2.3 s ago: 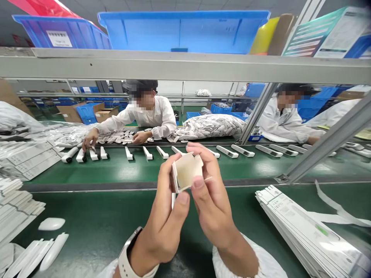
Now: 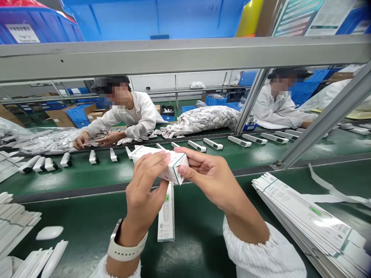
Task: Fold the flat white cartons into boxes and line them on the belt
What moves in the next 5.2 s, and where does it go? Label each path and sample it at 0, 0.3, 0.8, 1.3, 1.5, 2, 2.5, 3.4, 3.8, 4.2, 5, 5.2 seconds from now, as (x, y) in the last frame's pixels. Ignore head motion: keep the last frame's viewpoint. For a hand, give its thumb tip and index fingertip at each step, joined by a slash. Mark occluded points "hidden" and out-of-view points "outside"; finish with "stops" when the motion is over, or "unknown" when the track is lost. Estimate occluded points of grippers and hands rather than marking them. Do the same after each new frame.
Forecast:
white thermometer carton: (166, 214) (166, 214) (166, 214) (166, 214) (168, 209) (163, 211) (160, 243) stops
white thermometer carton: (162, 164) (163, 163) (174, 165) (195, 223) (202, 221) (180, 231) (176, 241) stops
white thermometer carton: (307, 212) (307, 212) (307, 212) (307, 212) (307, 212) (305, 215) (305, 207) (199, 167) (198, 171) (195, 164) (161, 187) (188, 182)
left hand: (167, 172)/(173, 160) (169, 172)/(174, 163) (172, 175)/(175, 162) (180, 193)/(185, 175) (171, 211)/(166, 190) (174, 222)/(180, 209) (178, 230)/(183, 214) (208, 205)/(189, 158) (188, 206)/(189, 169) (187, 179)/(186, 172) (153, 184)/(166, 165) (180, 199)/(165, 167)
right hand: (176, 169)/(173, 149) (174, 164)/(171, 148) (177, 162)/(170, 154) (190, 201)/(192, 175) (199, 205)/(201, 204) (261, 193)/(266, 186) (303, 189)/(312, 181) (188, 166)/(185, 141) (186, 186)/(188, 143) (193, 145)/(197, 142) (165, 207)/(161, 164) (186, 182)/(185, 163)

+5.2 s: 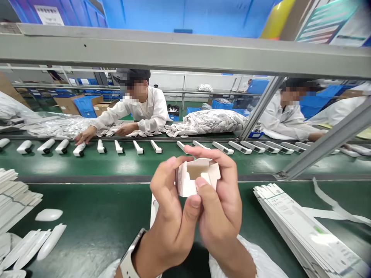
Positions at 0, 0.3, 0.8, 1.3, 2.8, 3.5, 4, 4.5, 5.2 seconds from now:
white thermometer carton: (197, 178) (201, 179) (204, 207) (182, 177) (200, 198) (192, 217) (181, 219) (177, 234) (177, 234)
white thermometer carton: (307, 229) (307, 229) (307, 229) (307, 229) (307, 229) (300, 237) (323, 237) (237, 224) (212, 162)
left hand: (188, 192)/(176, 159) (194, 199)/(195, 171) (200, 240)/(200, 203) (183, 181)/(169, 149) (183, 213)/(187, 183) (198, 257)/(198, 236) (196, 257)/(193, 232) (212, 249)/(199, 181) (186, 181)/(187, 183)
right hand: (196, 176)/(199, 156) (204, 182)/(187, 151) (210, 200)/(195, 191) (182, 176)/(180, 158) (210, 219)/(214, 203) (286, 211)/(306, 201) (301, 213)/(308, 200) (221, 215)/(198, 185) (188, 157)/(194, 161)

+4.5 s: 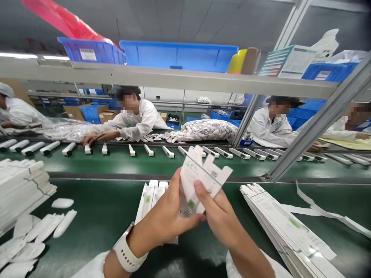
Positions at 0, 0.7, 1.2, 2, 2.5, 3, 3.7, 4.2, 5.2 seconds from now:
white thermometer carton: (200, 179) (191, 144) (178, 144) (177, 135) (170, 144) (169, 148) (173, 142) (177, 145) (172, 153)
left hand: (195, 218)/(187, 168) (179, 171)/(179, 173) (173, 164)/(175, 152) (176, 177)/(176, 165) (172, 169)/(165, 153) (169, 168)/(165, 159) (177, 172)/(178, 149) (169, 170)/(175, 152) (165, 171)/(168, 150)
right hand: (195, 181)/(185, 170) (178, 149)/(183, 153) (175, 153)/(174, 142) (180, 160)/(170, 146) (176, 153)/(165, 147) (174, 155)/(167, 155) (180, 152)/(181, 147) (176, 156)/(174, 144) (180, 157)/(172, 146)

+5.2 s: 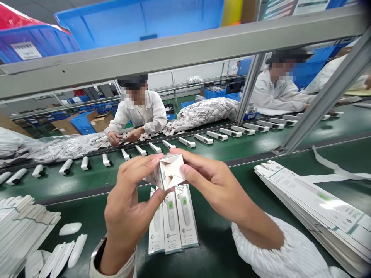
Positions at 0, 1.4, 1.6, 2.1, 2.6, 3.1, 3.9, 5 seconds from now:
white thermometer carton: (165, 171) (200, 215) (198, 217) stops
white thermometer carton: (310, 198) (310, 198) (311, 199) (307, 200) (218, 189) (195, 155) (150, 163) (158, 178)
left hand: (165, 182)/(160, 161) (198, 240)/(206, 216) (192, 235)/(201, 216) (185, 227)/(194, 210) (235, 215)/(206, 157) (199, 199)/(185, 153) (146, 169)/(163, 148) (177, 205)/(175, 179)
right hand: (179, 165)/(167, 149) (213, 234)/(214, 219) (269, 192)/(275, 179) (299, 182)/(308, 164) (226, 168)/(236, 165) (180, 182)/(183, 141) (167, 175)/(159, 146) (176, 171)/(164, 164)

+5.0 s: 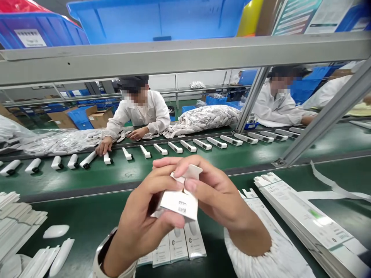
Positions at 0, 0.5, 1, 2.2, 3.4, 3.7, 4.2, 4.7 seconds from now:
white thermometer carton: (195, 238) (195, 238) (195, 238) (188, 214) (185, 241) stops
white thermometer carton: (181, 198) (177, 174) (157, 166) (205, 222) (201, 230) stops
white thermometer carton: (272, 228) (272, 228) (272, 228) (272, 228) (210, 169) (201, 163) (172, 170) (194, 177)
left hand: (187, 220)/(184, 190) (175, 185)/(170, 160) (163, 175)/(173, 160) (203, 248)/(208, 223) (201, 209)/(192, 170) (188, 179)/(186, 180) (154, 173)/(172, 154) (206, 200)/(206, 172)
right hand: (187, 182)/(174, 173) (174, 178)/(174, 152) (176, 169)/(172, 146) (227, 235)/(226, 228) (187, 191)/(192, 152) (198, 146)/(200, 145) (177, 191)/(173, 151) (200, 170)/(187, 153)

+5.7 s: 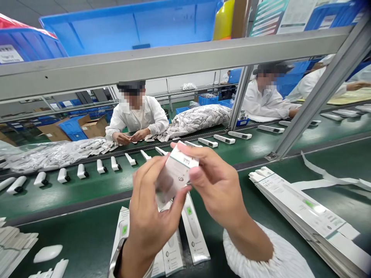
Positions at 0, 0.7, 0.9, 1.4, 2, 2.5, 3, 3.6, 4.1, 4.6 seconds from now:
white thermometer carton: (121, 236) hidden hidden hidden (133, 240) (135, 250) (131, 237) stops
white thermometer carton: (175, 174) (159, 163) (164, 166) (168, 189) (214, 227) (214, 227) (214, 227) (214, 227) (214, 227) hidden
white thermometer carton: (299, 204) (299, 204) (299, 204) (299, 204) (299, 204) (292, 199) (202, 175) (192, 171) (174, 167) (181, 195)
left hand: (182, 185)/(168, 160) (163, 175)/(171, 160) (161, 176)/(167, 156) (166, 201)/(174, 178) (143, 246)/(138, 223) (131, 252)/(130, 229) (214, 221)/(184, 168) (188, 194)/(187, 188) (178, 184)/(174, 161) (179, 200)/(160, 173)
right hand: (184, 166)/(175, 153) (174, 162)/(170, 147) (177, 161)/(168, 149) (179, 219)/(174, 174) (230, 225)/(230, 214) (276, 189)/(294, 172) (200, 168)/(199, 158) (173, 173)/(183, 165) (181, 167)/(178, 146) (183, 183)/(176, 167)

